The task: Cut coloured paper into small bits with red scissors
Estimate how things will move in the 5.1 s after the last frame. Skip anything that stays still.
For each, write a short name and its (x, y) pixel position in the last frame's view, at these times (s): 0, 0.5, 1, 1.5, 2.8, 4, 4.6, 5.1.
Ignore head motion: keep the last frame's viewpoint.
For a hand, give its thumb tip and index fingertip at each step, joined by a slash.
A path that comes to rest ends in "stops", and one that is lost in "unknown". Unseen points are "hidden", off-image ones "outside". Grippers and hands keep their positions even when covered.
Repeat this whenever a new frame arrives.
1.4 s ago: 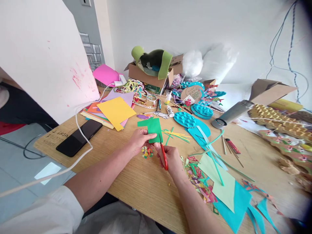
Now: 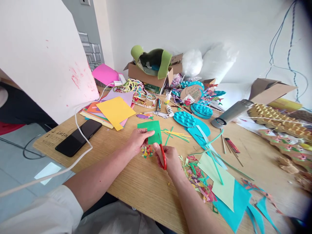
green paper sheet: (153, 131) (153, 131) (151, 130) (151, 131) (147, 124) (150, 126) stops
left hand: (158, 131)/(149, 137) (158, 132)/(148, 138) (156, 131)/(147, 136) (157, 131)/(150, 137) (151, 126)/(148, 131) (154, 129)/(153, 129) stops
right hand: (153, 143)/(154, 158) (153, 143)/(158, 160) (151, 145)/(157, 159) (152, 145)/(157, 159) (153, 143)/(157, 157) (158, 141)/(159, 154) (153, 144)/(154, 157) (153, 144)/(155, 158)

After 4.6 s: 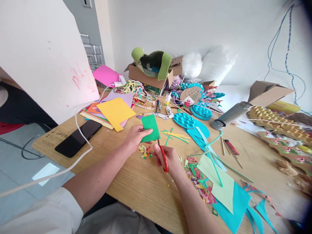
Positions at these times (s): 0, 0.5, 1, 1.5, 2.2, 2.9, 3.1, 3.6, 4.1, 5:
green paper sheet: (150, 127) (151, 128) (151, 128) (151, 128) (151, 129) (153, 130) (153, 131) (153, 132) stops
left hand: (155, 130)/(153, 132) (155, 130)/(154, 132) (155, 130)/(154, 131) (156, 131)/(154, 132) (157, 134)/(156, 133) (158, 136)/(157, 135) (158, 136)/(157, 135) (159, 138)/(157, 138) (157, 135)/(156, 136) (158, 136)/(155, 139)
right hand: (153, 145)/(153, 158) (152, 146)/(154, 159) (153, 146)/(156, 159) (153, 145)/(157, 159) (154, 145)/(159, 160) (154, 145)/(159, 160) (154, 144)/(158, 159) stops

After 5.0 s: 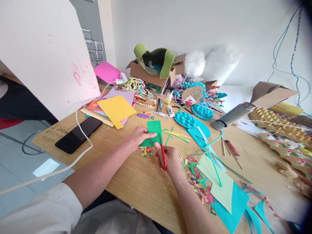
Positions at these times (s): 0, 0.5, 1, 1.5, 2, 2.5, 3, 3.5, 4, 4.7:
red scissors: (163, 152) (163, 152) (163, 152) (163, 152) (163, 152) (163, 152) (181, 147) (175, 148) stops
green paper sheet: (154, 132) (154, 133) (152, 131) (153, 133) (154, 134) (154, 134) (151, 131) (156, 139) (156, 139) (131, 129)
narrow green paper strip: hidden hidden hidden hidden hidden hidden (159, 132) (163, 140) stops
left hand: (159, 135)/(156, 138) (158, 135)/(156, 137) (157, 133)/(156, 135) (158, 136)/(157, 138) (159, 137)/(158, 139) (159, 137)/(157, 138) (157, 133)/(156, 133) (162, 141)/(161, 141) (162, 142)/(161, 141) (132, 130)/(127, 135)
right hand: (154, 143)/(156, 158) (154, 143)/(156, 158) (153, 145)/(158, 160) (152, 145)/(156, 158) (153, 144)/(157, 157) (153, 144)/(157, 157) (170, 138)/(171, 142) (163, 141)/(166, 140) (162, 141)/(166, 142) (162, 143)/(165, 141)

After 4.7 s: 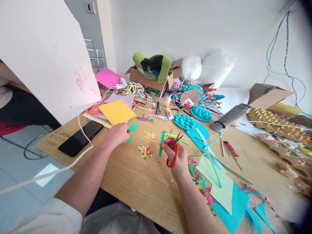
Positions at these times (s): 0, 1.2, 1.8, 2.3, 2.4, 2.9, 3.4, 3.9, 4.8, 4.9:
red scissors: (174, 149) (173, 148) (175, 148) (176, 148) (176, 147) (165, 156) (164, 155) stops
green paper sheet: (131, 132) hidden (126, 139) stops
narrow green paper strip: (161, 144) (163, 147) (158, 138) (162, 134) (161, 133) (158, 135) stops
left hand: (132, 133)/(127, 138) (162, 148)/(163, 143) (162, 140)/(158, 139) (165, 137)/(161, 139) (163, 133)/(159, 135) (161, 135)/(156, 136) (158, 136)/(156, 137) (157, 135)/(155, 137) (159, 137)/(156, 138) (159, 137)/(156, 138)
right hand: (161, 145)/(164, 143) (165, 146)/(163, 146) (161, 145)/(163, 146) (166, 140)/(164, 144) (170, 138)/(164, 143) (158, 146)/(152, 157) (156, 146)/(155, 158) (152, 147)/(155, 158) stops

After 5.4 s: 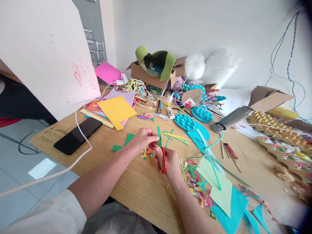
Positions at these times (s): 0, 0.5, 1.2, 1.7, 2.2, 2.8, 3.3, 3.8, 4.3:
red scissors: (163, 155) (164, 155) (164, 155) (181, 154) (173, 151) (169, 153) (164, 156) (171, 150) (173, 150)
narrow green paper strip: (159, 136) (159, 137) (160, 137) (157, 135) (159, 134) (153, 129) (153, 129) (159, 134) (158, 131)
left hand: (160, 139)/(158, 140) (162, 139)/(158, 139) (161, 140)/(158, 141) (158, 134)/(156, 135) (161, 136)/(158, 136) (158, 132)/(154, 133) (156, 133)/(153, 135) (163, 139)/(158, 141) (161, 136)/(157, 137)
right hand: (154, 147)/(157, 160) (153, 147)/(157, 160) (154, 147)/(157, 160) (182, 141)/(170, 151) (162, 144)/(161, 147) (161, 142)/(157, 153) (153, 148)/(156, 161) (160, 144)/(160, 152) (164, 143)/(163, 151)

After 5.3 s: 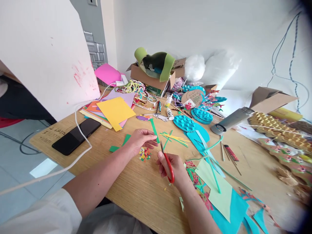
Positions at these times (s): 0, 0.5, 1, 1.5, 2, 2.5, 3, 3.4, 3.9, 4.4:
red scissors: (167, 162) (166, 163) (166, 163) (165, 162) (172, 158) (167, 162) stops
narrow green paper strip: (155, 131) (153, 131) (155, 133) (154, 133) (143, 121) (153, 130) (155, 133) stops
left hand: (159, 137)/(156, 137) (156, 135)/(153, 135) (158, 138)/(155, 138) (157, 138)/(155, 138) (144, 125)/(145, 125) (154, 134)/(153, 133) (158, 138)/(156, 138) stops
right hand: (155, 154)/(160, 167) (154, 153)/(159, 168) (154, 155)/(158, 170) (154, 154)/(159, 170) (164, 147)/(162, 161) (156, 152)/(159, 168) (155, 153)/(158, 169) (155, 153)/(156, 169) (154, 154)/(161, 169) (154, 154)/(161, 169)

